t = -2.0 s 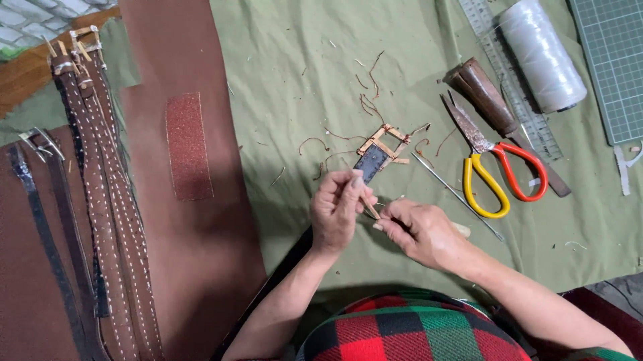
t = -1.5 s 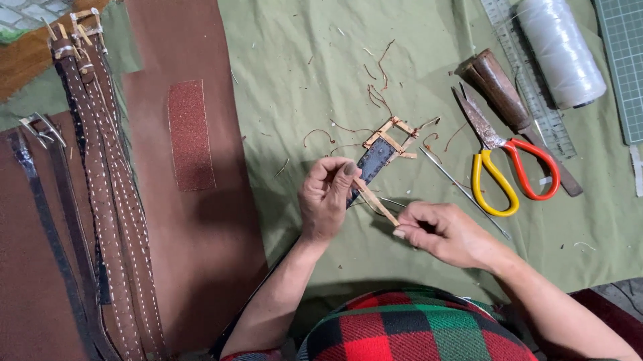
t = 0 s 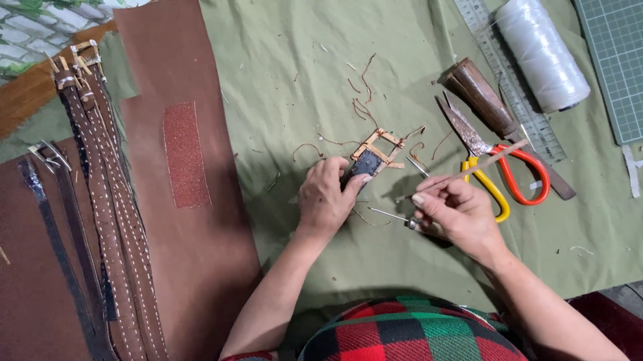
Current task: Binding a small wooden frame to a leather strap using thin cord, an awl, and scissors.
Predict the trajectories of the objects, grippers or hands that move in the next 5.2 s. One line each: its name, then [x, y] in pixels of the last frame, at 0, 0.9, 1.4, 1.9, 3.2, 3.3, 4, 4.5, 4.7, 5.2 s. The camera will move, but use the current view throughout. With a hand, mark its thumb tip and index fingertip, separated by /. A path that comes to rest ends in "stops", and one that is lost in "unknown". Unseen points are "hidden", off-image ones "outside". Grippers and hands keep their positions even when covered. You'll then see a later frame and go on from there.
thin tan strip: [465, 172] [468, 178] [466, 192] [468, 185] [445, 244] [448, 244] [448, 248] [467, 217] [452, 231] [474, 207]
black leather strap: [364, 168] [337, 240] [378, 188] [379, 189] [382, 192] [382, 192] [381, 197] [381, 200] [381, 201] [389, 198]
left hand: [366, 178]/[345, 165] [385, 195]/[384, 179] [387, 195]/[386, 180] [385, 196]/[385, 182] [386, 203]/[387, 188] [386, 204]/[387, 189] [387, 202]/[387, 189] [388, 204]/[389, 185] [391, 206]/[393, 189] [391, 214]/[389, 194]
right hand: [417, 201]/[420, 202] [406, 189]/[414, 180] [399, 193]/[408, 186] [401, 196]/[404, 185] [403, 201]/[395, 199] [402, 201]/[395, 199] [404, 200]/[400, 207] [402, 194]/[407, 193] [404, 198]/[406, 195] [403, 200]/[400, 193]

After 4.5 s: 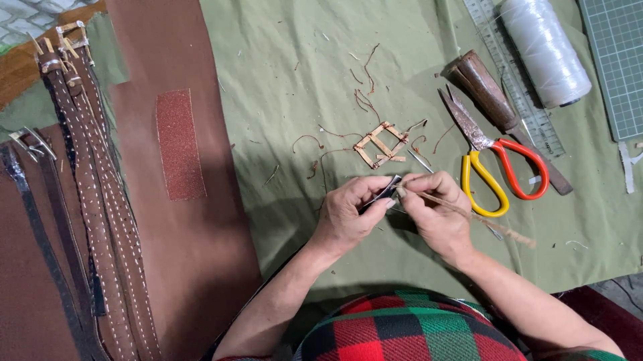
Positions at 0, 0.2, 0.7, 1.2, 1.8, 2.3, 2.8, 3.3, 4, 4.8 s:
thin tan strip: [465, 213] [450, 226] [472, 202] [470, 189] [468, 190] [463, 196] [466, 182] [471, 195] [468, 176] [402, 187]
black leather strap: [381, 195] [381, 196] [388, 193] [389, 199] [349, 246] [348, 249] [352, 247] [354, 249] [351, 245] [334, 251]
left hand: [387, 199]/[389, 180] [390, 201]/[392, 184] [389, 209]/[388, 189] [390, 214]/[390, 196] [390, 211]/[391, 194] [391, 209]/[390, 192] [394, 196]/[395, 185] [398, 195]/[401, 188] [392, 205]/[393, 182] [385, 190]/[387, 176]
right hand: [401, 190]/[406, 188] [402, 193]/[405, 190] [402, 195]/[399, 188] [400, 201]/[401, 192] [401, 199]/[402, 190] [404, 197]/[404, 187] [412, 189]/[413, 181] [413, 193]/[415, 183] [411, 189]/[411, 176] [396, 200]/[397, 176]

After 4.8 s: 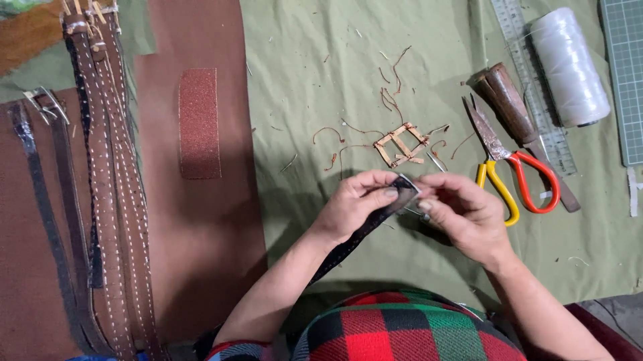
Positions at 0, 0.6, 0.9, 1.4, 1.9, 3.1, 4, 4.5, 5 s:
thin tan strip: [422, 193] [333, 164] [336, 178] [340, 171] [346, 168] [339, 185] [336, 189] [363, 142] [371, 147]
black leather strap: [346, 249] [349, 257] [353, 260] [371, 249] [370, 248] [374, 255] [372, 265] [365, 258] [360, 280]
left hand: [404, 193]/[406, 180] [387, 185]/[392, 178] [390, 186]/[393, 182] [389, 182]/[391, 183] [388, 181]/[392, 181] [396, 184]/[396, 182] [415, 216]/[387, 182] [377, 185]/[382, 186] [381, 188]/[386, 189]
right hand: [414, 204]/[419, 180] [405, 196]/[417, 181] [408, 192]/[412, 187] [413, 189]/[422, 192] [402, 193]/[414, 192] [411, 188]/[421, 190] [399, 199]/[416, 195] [406, 189]/[399, 202] [398, 198]/[400, 213]

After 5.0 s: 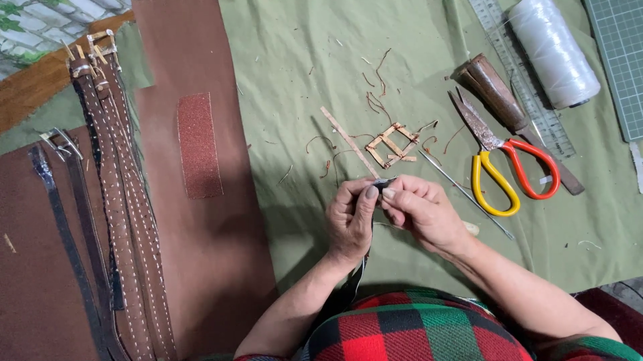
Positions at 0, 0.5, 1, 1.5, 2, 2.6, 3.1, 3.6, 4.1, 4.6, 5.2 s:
thin tan strip: [353, 146] [373, 146] [346, 165] [418, 146] [421, 146] [426, 151] [428, 152] [427, 155] [432, 211] [438, 178] [340, 162]
black leather strap: [354, 277] [365, 251] [364, 256] [364, 263] [364, 266] [355, 279] [348, 285] [357, 277] [387, 200] [393, 204] [356, 262]
left hand: [366, 185]/[372, 186] [356, 172]/[369, 189] [378, 192]/[364, 178] [402, 202]/[388, 189] [405, 210]/[387, 193] [405, 209]/[388, 205] [401, 209]/[387, 213] [401, 214]/[386, 218] [385, 195]/[382, 202] [392, 201]/[381, 205] [369, 189]/[371, 197]
right hand: [385, 193]/[389, 208] [375, 210]/[374, 225] [403, 193]/[401, 186] [407, 172]/[400, 179] [412, 169]/[407, 177] [412, 171]/[405, 176] [413, 172]/[405, 182] [418, 173]/[409, 179] [395, 196]/[394, 192] [404, 184]/[401, 180] [397, 198]/[386, 186]

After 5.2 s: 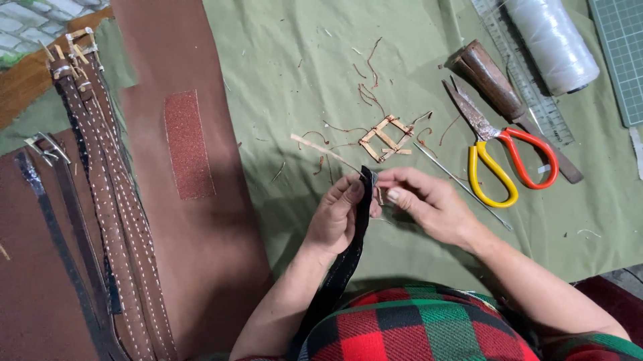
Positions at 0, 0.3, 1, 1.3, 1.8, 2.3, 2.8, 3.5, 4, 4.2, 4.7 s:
thin tan strip: [332, 154] [339, 152] [345, 144] [346, 147] [343, 145] [348, 147] [381, 157] [405, 170] [415, 131] [409, 129] [410, 135]
black leather strap: [351, 256] [350, 255] [349, 265] [347, 275] [346, 278] [344, 283] [397, 184] [348, 266] [341, 262] stops
left hand: [362, 182]/[364, 189] [365, 184]/[369, 189] [377, 198]/[367, 183] [365, 192]/[364, 186] [361, 187]/[362, 184] [374, 196]/[372, 191] [408, 201]/[401, 190] [389, 185]/[383, 185] [388, 194]/[378, 185] [381, 189]/[375, 185] [381, 186]/[377, 185]
right hand: [391, 190]/[380, 177] [383, 189]/[374, 187] [380, 191]/[377, 193] [381, 190]/[379, 196] [381, 187]/[377, 191] [384, 192]/[382, 197] [404, 181]/[395, 192] [397, 188]/[393, 162] [398, 158]/[398, 170] [392, 164]/[389, 169] [387, 166]/[392, 174]

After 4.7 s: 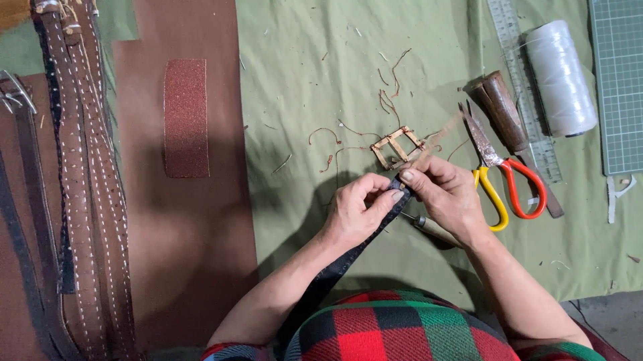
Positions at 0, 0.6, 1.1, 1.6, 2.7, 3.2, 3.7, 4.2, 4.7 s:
thin tan strip: [432, 146] [420, 151] [400, 142] [416, 155] [412, 181] [405, 179] [405, 175] [423, 187] [445, 186]
black leather strap: [344, 262] [344, 256] [341, 251] [336, 263] [349, 257] [346, 258] [343, 259] [351, 246] [357, 249]
left hand: [397, 192]/[391, 190] [393, 191]/[388, 189] [386, 179]/[383, 177] [389, 187]/[387, 179] [410, 197]/[409, 189] [399, 194]/[399, 185] [399, 193]/[395, 180] [380, 148]/[380, 139] [383, 150]/[379, 144]
right hand: [404, 173]/[407, 181] [403, 170]/[399, 169] [407, 171]/[395, 167] [420, 167]/[421, 153] [414, 179]/[415, 169] [415, 180]/[407, 166] [404, 185]/[407, 162] [407, 199]/[417, 175] [430, 196]/[446, 171]

